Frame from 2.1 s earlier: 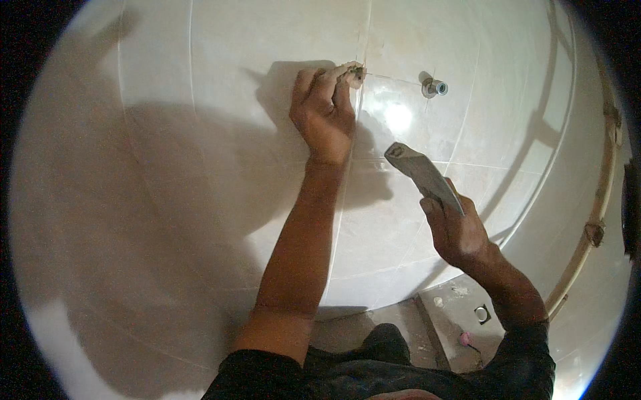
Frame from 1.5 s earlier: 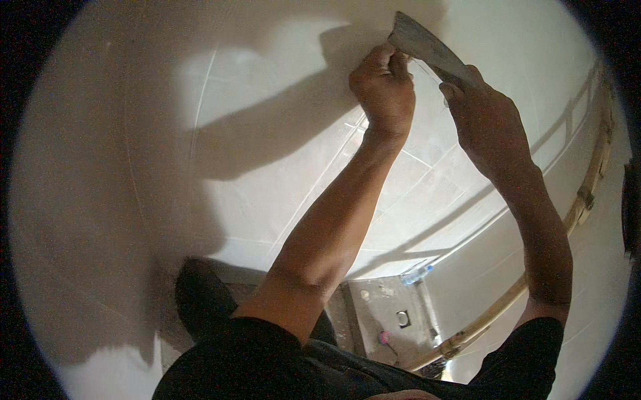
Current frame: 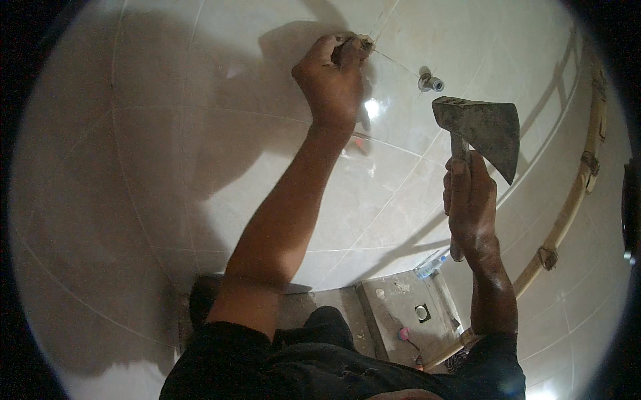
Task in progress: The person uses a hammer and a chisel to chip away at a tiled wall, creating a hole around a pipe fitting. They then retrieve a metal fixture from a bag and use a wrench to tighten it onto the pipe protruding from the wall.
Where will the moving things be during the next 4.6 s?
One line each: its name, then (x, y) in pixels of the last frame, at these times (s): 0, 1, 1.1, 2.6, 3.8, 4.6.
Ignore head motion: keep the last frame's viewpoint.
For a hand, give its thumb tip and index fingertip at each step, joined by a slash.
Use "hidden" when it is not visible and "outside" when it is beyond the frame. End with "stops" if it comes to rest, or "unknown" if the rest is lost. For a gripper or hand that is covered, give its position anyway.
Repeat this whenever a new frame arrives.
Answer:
hatchet with wooden handle: (467, 145) (357, 33) (349, 39) (350, 235) (327, 214) (288, 105)
thin metal nail chisel: (355, 45) (371, 47) (369, 51) (293, 253) (328, 39) (324, 42)
left hand: (357, 45)/(356, 45) (359, 44)/(370, 49) (358, 44)/(369, 48) (301, 247)/(296, 245) (337, 26)/(323, 14) (330, 32)/(318, 16)
right hand: (458, 159)/(452, 168) (410, 58)/(408, 40) (411, 59)/(407, 40) (333, 248)/(337, 250) (323, 242)/(322, 241) (317, 124)/(327, 108)

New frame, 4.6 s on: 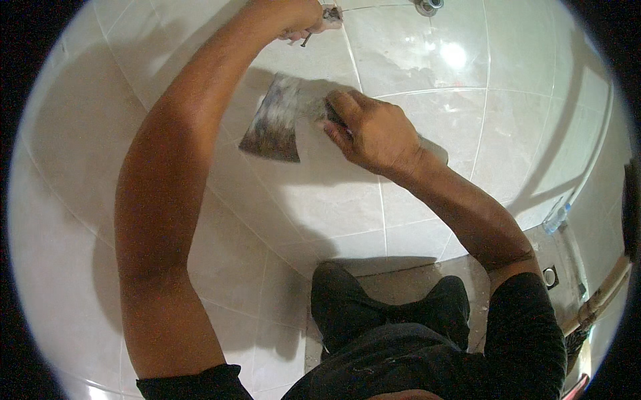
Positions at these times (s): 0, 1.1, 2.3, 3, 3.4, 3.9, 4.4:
hatchet with wooden handle: (295, 115) (357, 162) (452, 203) (438, 83) (445, 104) (442, 118) (436, 60)
thin metal nail chisel: (307, 37) (315, 43) hidden (322, 3) (325, 6) outside outside
left hand: (303, 27)/(283, 22) (312, 46)/(302, 50) (338, 132)/(340, 126) (323, 10)/(328, 14) (317, 9)/(332, 7) (328, 13)/(340, 10) outside
right hand: (327, 118)/(336, 96) (373, 182)/(380, 168) (433, 218)/(440, 207) (439, 102)/(425, 97) outside/(393, 14) (389, 13)/(397, 26) (418, 76)/(427, 73)

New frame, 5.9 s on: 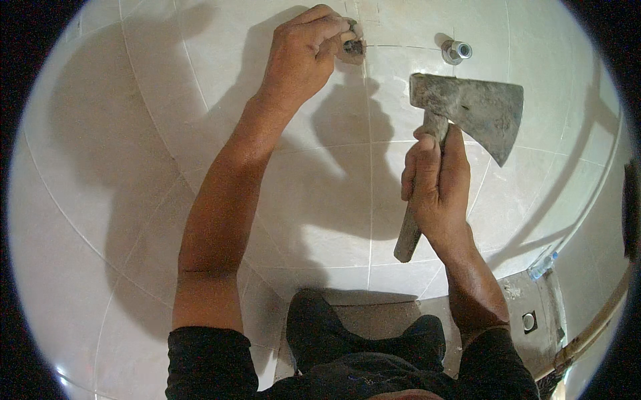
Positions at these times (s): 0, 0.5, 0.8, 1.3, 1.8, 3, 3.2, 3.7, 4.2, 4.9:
hatchet with wooden handle: (443, 122) (416, 80) (439, 83) (442, 121) (451, 74) (428, 100) (460, 71) (460, 100) (442, 207) (449, 156)
thin metal nail chisel: (350, 24) (365, 47) (366, 48) (383, 44) (402, 41) (373, 67) (371, 44) (362, 36) hidden hidden
left hand: (342, 35)/(352, 34) (350, 44)/(362, 44) (347, 51)/(355, 46) (346, 69)/(354, 55) (380, 41)/(391, 31) (354, 62)/(364, 60) (364, 54)/(367, 49) (350, 34)/(359, 36) (357, 50)/(368, 56) (332, 83)/(343, 71)
right hand: (429, 139)/(421, 137) (401, 99)/(410, 100) (421, 91)/(420, 104) (425, 138)/(422, 139) (431, 97)/(444, 101) (415, 118)/(423, 124) (417, 99)/(428, 106) (439, 120)/(445, 126) (433, 83)/(436, 106) (424, 171)/(425, 170)

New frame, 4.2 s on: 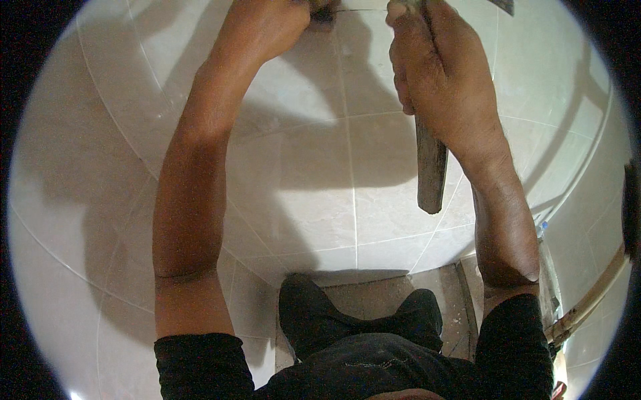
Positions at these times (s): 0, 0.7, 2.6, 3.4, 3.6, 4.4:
hatchet with wooden handle: (431, 140) (431, 92) outside outside outside outside
left hand: outside/(332, 0) (295, 33)/(306, 19) (412, 172)/(404, 160) unknown
right hand: (402, 0)/(410, 29) (404, 110)/(404, 112) outside outside outside outside

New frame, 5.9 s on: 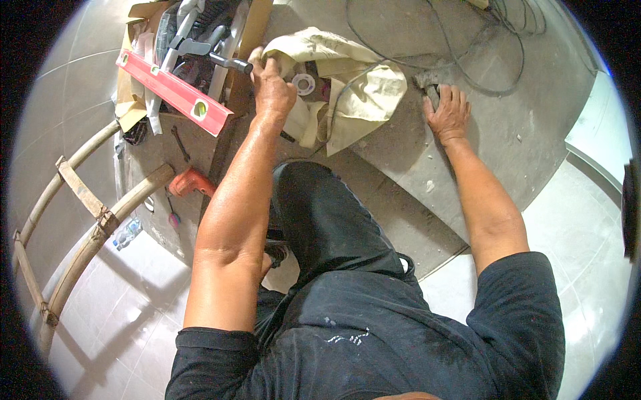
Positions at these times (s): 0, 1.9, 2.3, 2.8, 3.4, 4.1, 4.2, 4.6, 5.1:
red spirit level: (173, 91) (173, 91) (173, 91) (173, 91) (153, 79) (143, 71) (151, 85) stops
left hand: (282, 82)/(276, 55) (414, 146)/(419, 134) (406, 140)/(399, 117) (292, 97)/(275, 99) (206, 107)/(170, 116) (175, 84)/(148, 86) (179, 61)/(149, 62) outside outside

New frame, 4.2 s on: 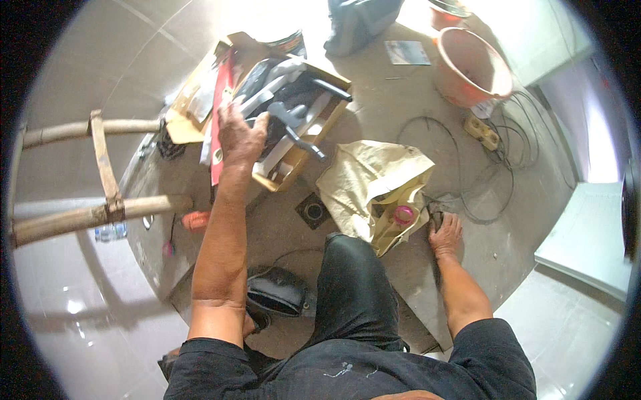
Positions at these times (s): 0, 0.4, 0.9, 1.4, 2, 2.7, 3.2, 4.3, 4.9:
dark grey tool bag: (361, 24) (361, 24) (361, 24) (375, 8) (440, 118) (435, 136) (438, 126) (432, 112) (460, 134)
left hand: (266, 115)/(240, 97) (403, 104)/(388, 73) (404, 103)/(399, 62) (371, 30)/(362, 9) (471, 181)/(467, 169) (457, 188)/(447, 164) (456, 169)/(455, 162) (431, 120)/(427, 122) (468, 146)/(456, 131)
right hand: (434, 223)/(447, 215) (425, 226)/(438, 217) (424, 225)/(438, 216) (422, 228)/(436, 220) (424, 228)/(438, 219) (425, 226)/(440, 218) (426, 225)/(444, 217) (431, 221)/(443, 215) (435, 234)/(448, 229)

